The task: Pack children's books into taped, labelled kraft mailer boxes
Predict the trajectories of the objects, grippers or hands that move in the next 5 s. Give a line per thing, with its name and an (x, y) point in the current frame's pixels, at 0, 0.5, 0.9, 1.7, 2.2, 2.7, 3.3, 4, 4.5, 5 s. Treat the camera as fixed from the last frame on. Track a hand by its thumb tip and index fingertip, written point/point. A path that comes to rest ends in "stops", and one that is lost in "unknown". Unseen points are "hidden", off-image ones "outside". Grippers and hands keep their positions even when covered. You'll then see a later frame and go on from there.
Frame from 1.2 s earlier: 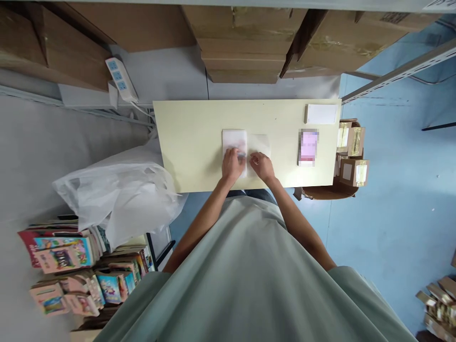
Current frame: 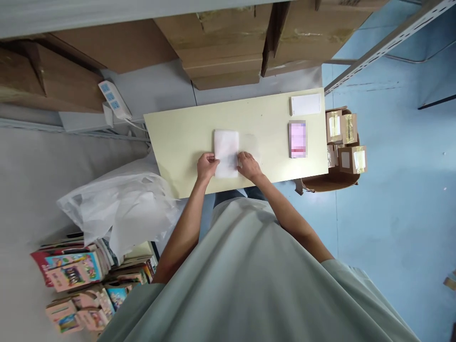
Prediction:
book wrapped in white foam sheet: (227, 153) (249, 149) (250, 155) (166, 137) (167, 143) stops
left hand: (218, 161)/(215, 156) (255, 164)/(254, 159) (245, 159)/(243, 152) (169, 151)/(163, 144) (177, 184)/(177, 169) (160, 244)/(154, 229) outside/(120, 337) (157, 334)/outside outside outside
right hand: (241, 166)/(236, 159) (266, 156)/(263, 154) (261, 163)/(262, 157) (181, 154)/(181, 142) (189, 167)/(190, 158) (170, 216)/(171, 206) (142, 325)/(151, 297) outside outside outside/(137, 313)

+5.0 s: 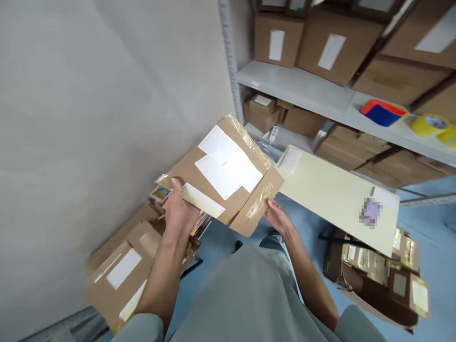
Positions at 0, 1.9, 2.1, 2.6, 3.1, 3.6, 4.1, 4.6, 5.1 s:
kraft mailer box with white labels: (224, 174) (339, 169) (344, 166) (347, 174) stops
left hand: (176, 175)/(198, 168) (319, 156)/(315, 163) (321, 156)/(317, 163) (333, 165)/(323, 170) (337, 169)/(322, 171) (336, 167)/(322, 169) (334, 173)/(327, 168) (333, 169)/(330, 162) (331, 168)/(328, 166)

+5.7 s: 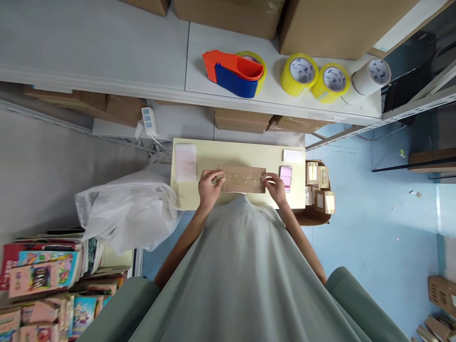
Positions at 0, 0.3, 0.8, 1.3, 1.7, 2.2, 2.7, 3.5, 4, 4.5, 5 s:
kraft mailer box with white labels: (242, 179) (242, 180) (241, 178) (239, 179) (239, 179) (239, 179) (239, 179) (232, 177) (240, 176) (249, 175) (250, 176)
orange and blue tape dispenser: (234, 73) (234, 73) (234, 73) (234, 73) (236, 70) (225, 131) (221, 170) (219, 191) (222, 184) (215, 178) (218, 180)
left hand: (222, 177)/(223, 173) (221, 178)/(224, 174) (220, 176)/(222, 172) (213, 147)/(218, 143) (182, 106)/(194, 104) (153, 151)/(161, 138) (165, 175)/(177, 166) (185, 186)/(192, 189) (197, 178)/(203, 181) (218, 178)/(220, 179) (221, 184)/(220, 177)
right hand: (262, 177)/(262, 177) (260, 178)/(262, 177) (260, 178)/(261, 176) (249, 136)/(253, 123) (221, 79)/(238, 66) (216, 151)/(230, 125) (215, 188)/(224, 164) (215, 201)/(229, 189) (211, 189)/(238, 188) (209, 181)/(229, 183) (211, 183)/(233, 183)

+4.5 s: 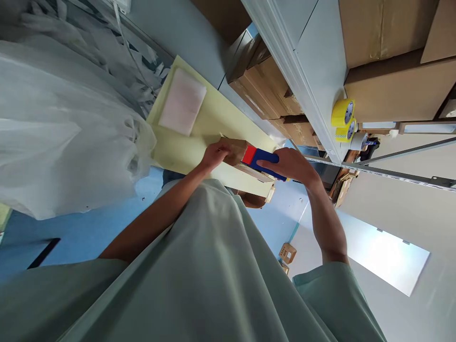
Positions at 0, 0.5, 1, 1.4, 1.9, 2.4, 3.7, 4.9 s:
kraft mailer box with white labels: (241, 157) (240, 158) (243, 162) (247, 164) (247, 165) (247, 164) (238, 157) (244, 156)
orange and blue tape dispenser: (263, 161) (261, 163) (260, 166) (267, 171) (259, 171) (258, 170) (272, 176) (275, 169)
left hand: (230, 151)/(231, 153) (230, 158)/(229, 150) (246, 169)/(248, 159) (243, 168)/(248, 157) (243, 168)/(239, 151) (243, 157)/(236, 156) (224, 146)/(221, 145) (224, 143)/(220, 141)
right hand: (256, 161)/(274, 171) (256, 163)/(273, 172) (253, 167)/(270, 172) (263, 171)/(275, 176) (256, 171)/(261, 171) (257, 171)/(259, 168) (271, 177)/(273, 177) (274, 171)/(275, 173)

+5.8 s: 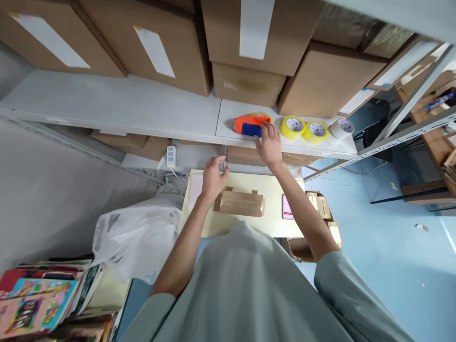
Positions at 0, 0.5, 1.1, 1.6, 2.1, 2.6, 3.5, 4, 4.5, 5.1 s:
kraft mailer box with white labels: (240, 203) (242, 202) (245, 201) (246, 201) (247, 197) (248, 197) (253, 193) (253, 199) stops
left hand: (227, 166)/(226, 159) (226, 202)/(225, 209) (229, 202)/(228, 196) (233, 200)/(229, 202) (225, 200)/(226, 203) (230, 217)/(232, 211) (230, 196)/(224, 193) (226, 199)/(216, 197) (235, 198)/(231, 197) (242, 213)/(241, 203)
right hand: (257, 137)/(260, 126) (260, 206)/(261, 209) (257, 203)/(261, 204) (264, 201)/(260, 204) (268, 202)/(264, 200) (263, 211)/(266, 209) (276, 198)/(272, 200) (281, 200)/(278, 202) (276, 197)/(274, 196) (268, 192)/(267, 183)

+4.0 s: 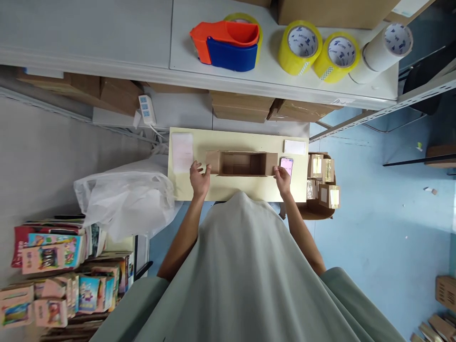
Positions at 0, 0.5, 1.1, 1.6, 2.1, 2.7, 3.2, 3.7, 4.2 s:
book wrapped in white foam sheet: (182, 152) (182, 152) (182, 152) (184, 152) (188, 153) (199, 148) (247, 160) (246, 136) (235, 160)
left hand: (210, 163)/(200, 160) (219, 163)/(215, 162) (230, 179)/(227, 169) (184, 156)/(176, 153) (181, 158)/(177, 154) (194, 159)/(188, 155) (243, 169)/(236, 161) (230, 173)/(231, 160) (223, 181)/(229, 180)
right hand: (274, 167)/(273, 168) (269, 163)/(267, 161) (261, 156)/(260, 145) (261, 167)/(264, 160) (258, 183)/(263, 180) (226, 167)/(227, 157) (257, 181)/(258, 152) (268, 149)/(265, 146) (251, 163)/(249, 160)

